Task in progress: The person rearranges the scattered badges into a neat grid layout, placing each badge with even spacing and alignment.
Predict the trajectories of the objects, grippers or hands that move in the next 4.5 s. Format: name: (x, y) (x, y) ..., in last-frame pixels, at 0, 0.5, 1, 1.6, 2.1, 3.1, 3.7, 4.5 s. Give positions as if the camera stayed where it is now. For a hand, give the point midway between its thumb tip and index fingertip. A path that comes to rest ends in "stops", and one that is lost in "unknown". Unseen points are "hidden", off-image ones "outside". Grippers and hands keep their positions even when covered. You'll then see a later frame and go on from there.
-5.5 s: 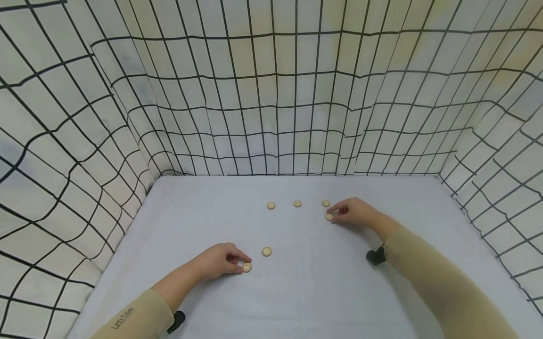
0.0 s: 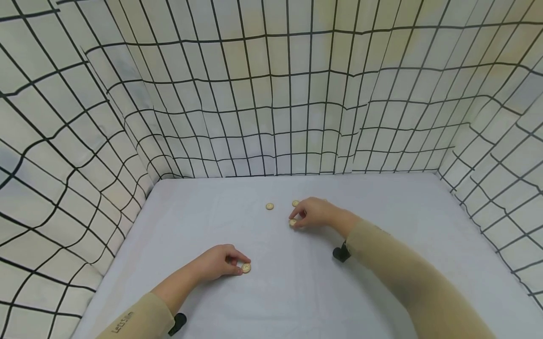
right hand: (281, 224) (287, 216) (285, 217) (285, 217) (285, 218) (285, 214) (303, 213) (316, 215)

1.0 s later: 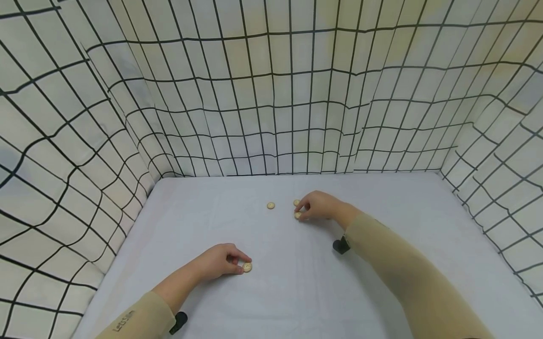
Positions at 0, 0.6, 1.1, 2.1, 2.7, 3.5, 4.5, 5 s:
right hand: (287, 216) (287, 217) (287, 217) (286, 214) (304, 213) (318, 215) stops

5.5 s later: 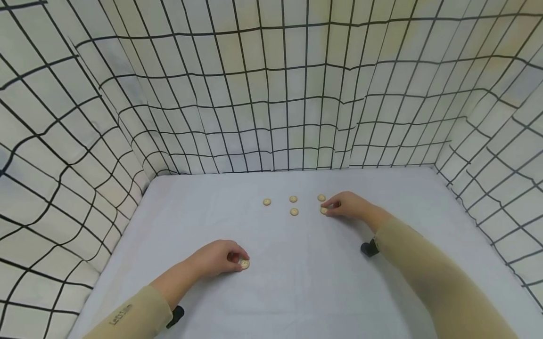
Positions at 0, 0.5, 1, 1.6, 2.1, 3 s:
round tan badge: (244, 264) (245, 261) (249, 255) (257, 230) (262, 217) (266, 213)
left hand: (236, 265) (236, 262) (240, 255) (248, 231) (253, 216) (256, 212)

